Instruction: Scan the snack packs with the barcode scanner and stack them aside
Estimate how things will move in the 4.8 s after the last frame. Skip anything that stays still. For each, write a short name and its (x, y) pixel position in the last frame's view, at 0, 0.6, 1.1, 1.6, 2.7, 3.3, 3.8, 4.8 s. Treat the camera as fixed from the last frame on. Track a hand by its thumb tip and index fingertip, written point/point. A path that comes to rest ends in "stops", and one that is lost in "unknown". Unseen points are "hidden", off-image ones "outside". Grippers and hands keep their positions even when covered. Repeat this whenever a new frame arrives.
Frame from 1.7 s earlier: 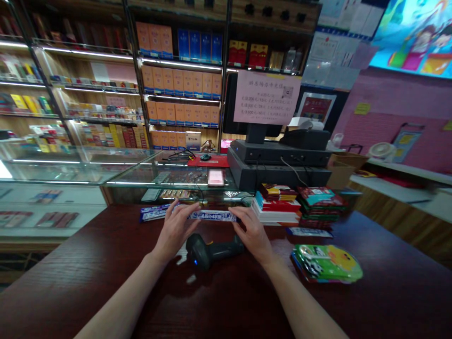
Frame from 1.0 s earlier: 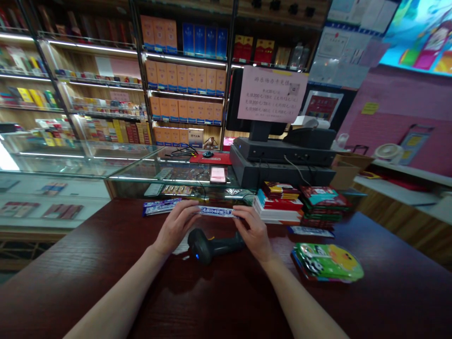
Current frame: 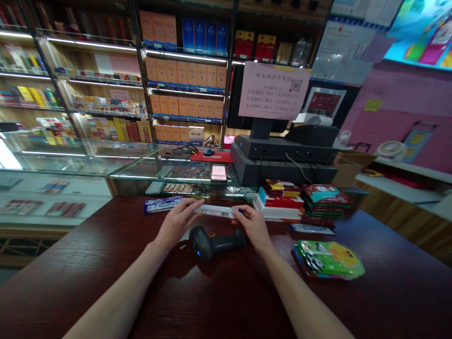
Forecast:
black handheld barcode scanner: (213, 243) (213, 243) (213, 244) (218, 230) (216, 235) (212, 242) stops
long blue and white snack pack: (216, 211) (200, 199) (195, 199) (193, 198) (192, 197) (197, 198) (213, 205) (215, 206)
left hand: (199, 214)/(205, 200) (186, 206)/(187, 197) (182, 205)/(183, 197) (180, 204)/(180, 196) (180, 204)/(180, 196) (184, 204)/(184, 196) (193, 209)/(196, 200) (194, 205)/(192, 200)
right hand: (233, 211)/(232, 209) (225, 232)/(224, 215) (222, 257)/(214, 234) (223, 243)/(217, 223) (223, 251)/(216, 226) (219, 255)/(213, 228) (235, 211)/(234, 203) (238, 210)/(234, 206)

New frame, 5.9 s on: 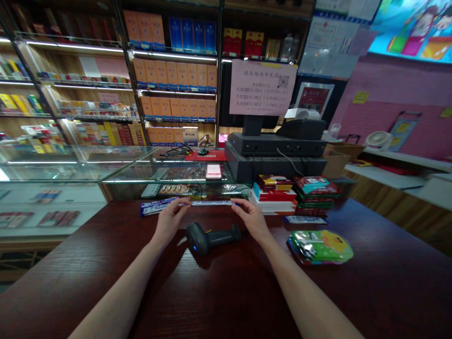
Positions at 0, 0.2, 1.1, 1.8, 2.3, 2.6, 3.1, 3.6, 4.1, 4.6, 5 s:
long blue and white snack pack: (211, 202) (213, 203) (225, 202) (260, 201) (285, 204) (299, 209) (311, 218) stops
left hand: (190, 206)/(190, 205) (192, 209)/(192, 209) (201, 210)/(204, 200) (235, 207)/(240, 198) (262, 210)/(267, 202) (277, 214)/(281, 209) (291, 223)/(293, 216) (291, 227)/(294, 220) (292, 228)/(295, 220) (293, 228)/(293, 227) (293, 228)/(294, 225)
right hand: (234, 206)/(231, 201) (236, 204)/(233, 200) (250, 206)/(245, 194) (285, 207)/(280, 196) (310, 209)/(304, 198) (324, 214)/(320, 206) (337, 226)/(331, 215) (335, 231)/(329, 222) (336, 230)/(329, 222) stops

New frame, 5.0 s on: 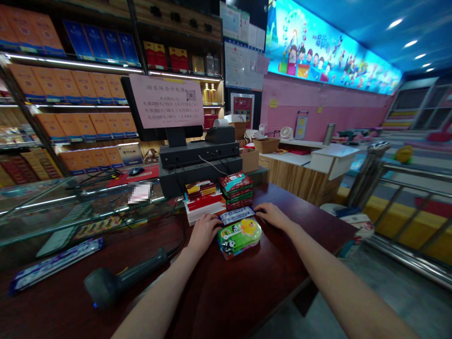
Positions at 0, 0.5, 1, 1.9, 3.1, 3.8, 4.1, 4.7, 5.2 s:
long blue and white snack pack: (57, 266) (57, 266) (57, 266) (57, 266) (57, 266) (87, 258) (105, 256) (116, 249) (111, 240)
left hand: (221, 228)/(222, 224) (210, 226)/(214, 221) (189, 224)/(195, 217) (108, 240)/(118, 233) (59, 269)/(48, 256) (84, 263)/(82, 249) (103, 262)/(100, 246) (93, 262)/(100, 250) (86, 254)/(91, 241)
right hand: (257, 214)/(253, 212) (252, 210)/(247, 208) (235, 210)/(230, 209) (180, 228)/(176, 226) (113, 247)/(108, 248) (120, 247)/(115, 249) (124, 252)/(120, 247) (136, 244)/(129, 240) (139, 235)/(127, 229)

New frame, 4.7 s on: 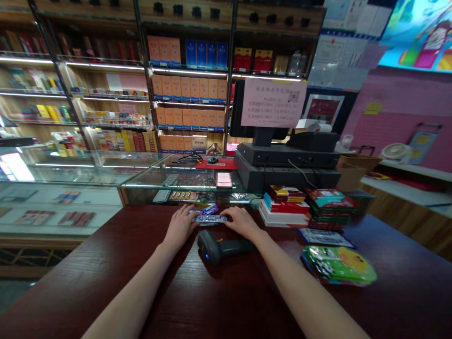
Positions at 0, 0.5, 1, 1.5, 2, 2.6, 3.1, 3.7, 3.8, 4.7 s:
long blue and white snack pack: (210, 218) (214, 211) (221, 211) (227, 211) (226, 211) (225, 211) (223, 214) (206, 205) (201, 204) (194, 202)
left hand: (197, 222)/(200, 214) (201, 214)/(203, 206) (205, 214)/(206, 200) (203, 216)/(205, 205) (201, 214)/(202, 209) (208, 218)/(209, 201) (203, 215)/(207, 205) (188, 211)/(190, 201) (185, 210)/(187, 200) (177, 209)/(179, 200)
right hand: (226, 221)/(220, 216) (234, 216)/(226, 207) (245, 217)/(238, 208) (251, 217)/(248, 207) (249, 216)/(247, 214) (245, 213)/(246, 214) (242, 216)/(242, 217) (235, 227)/(232, 217) (233, 234)/(230, 220) (227, 260)/(220, 239)

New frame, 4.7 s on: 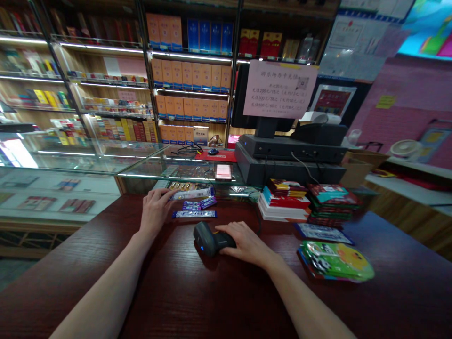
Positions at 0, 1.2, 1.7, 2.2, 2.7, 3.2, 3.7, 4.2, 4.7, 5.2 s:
black handheld barcode scanner: (217, 241) (224, 227) (218, 237) (216, 241) stops
long blue and white snack pack: (191, 193) (189, 193) (190, 193) (190, 193) (197, 195) (212, 201) (220, 210) stops
left hand: (173, 200)/(176, 191) (171, 200)/(174, 191) (172, 200)/(175, 191) (176, 200)/(178, 190) (181, 201)/(183, 190) (192, 204)/(195, 195) (201, 209)/(206, 200) (202, 209)/(207, 199) (204, 213)/(205, 203) (206, 211)/(208, 201)
right hand: (221, 252)/(215, 231) (229, 239)/(224, 221) (222, 251)/(217, 230) (221, 255)/(216, 235) (221, 240)/(218, 225) (239, 207)/(236, 204) (240, 208)/(235, 209) (239, 210)/(237, 216) (241, 209)/(239, 210) (244, 208)/(242, 205)

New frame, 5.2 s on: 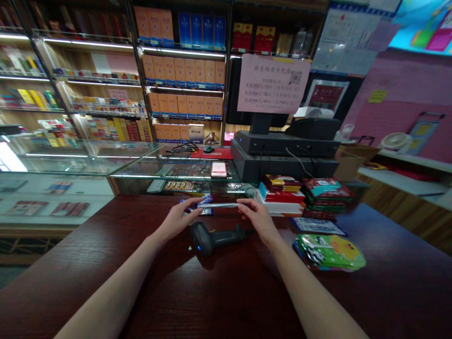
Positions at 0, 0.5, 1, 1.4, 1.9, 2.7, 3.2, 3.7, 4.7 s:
long blue and white snack pack: (218, 205) (218, 210) (223, 204) (236, 203) (268, 206) (303, 214) (316, 219) (316, 223) (317, 224)
left hand: (202, 209)/(203, 199) (198, 214)/(202, 203) (203, 208)/(205, 199) (215, 206)/(218, 196) (245, 209)/(250, 200) (281, 218)/(285, 209) (297, 223)/(298, 214) (298, 225)/(298, 217) (298, 225)/(294, 218)
right hand: (239, 205)/(237, 202) (239, 214)/(236, 203) (246, 209)/(241, 200) (260, 209)/(255, 199) (293, 212)/(287, 201) (330, 221)/(322, 211) (342, 227)/(334, 217) stops

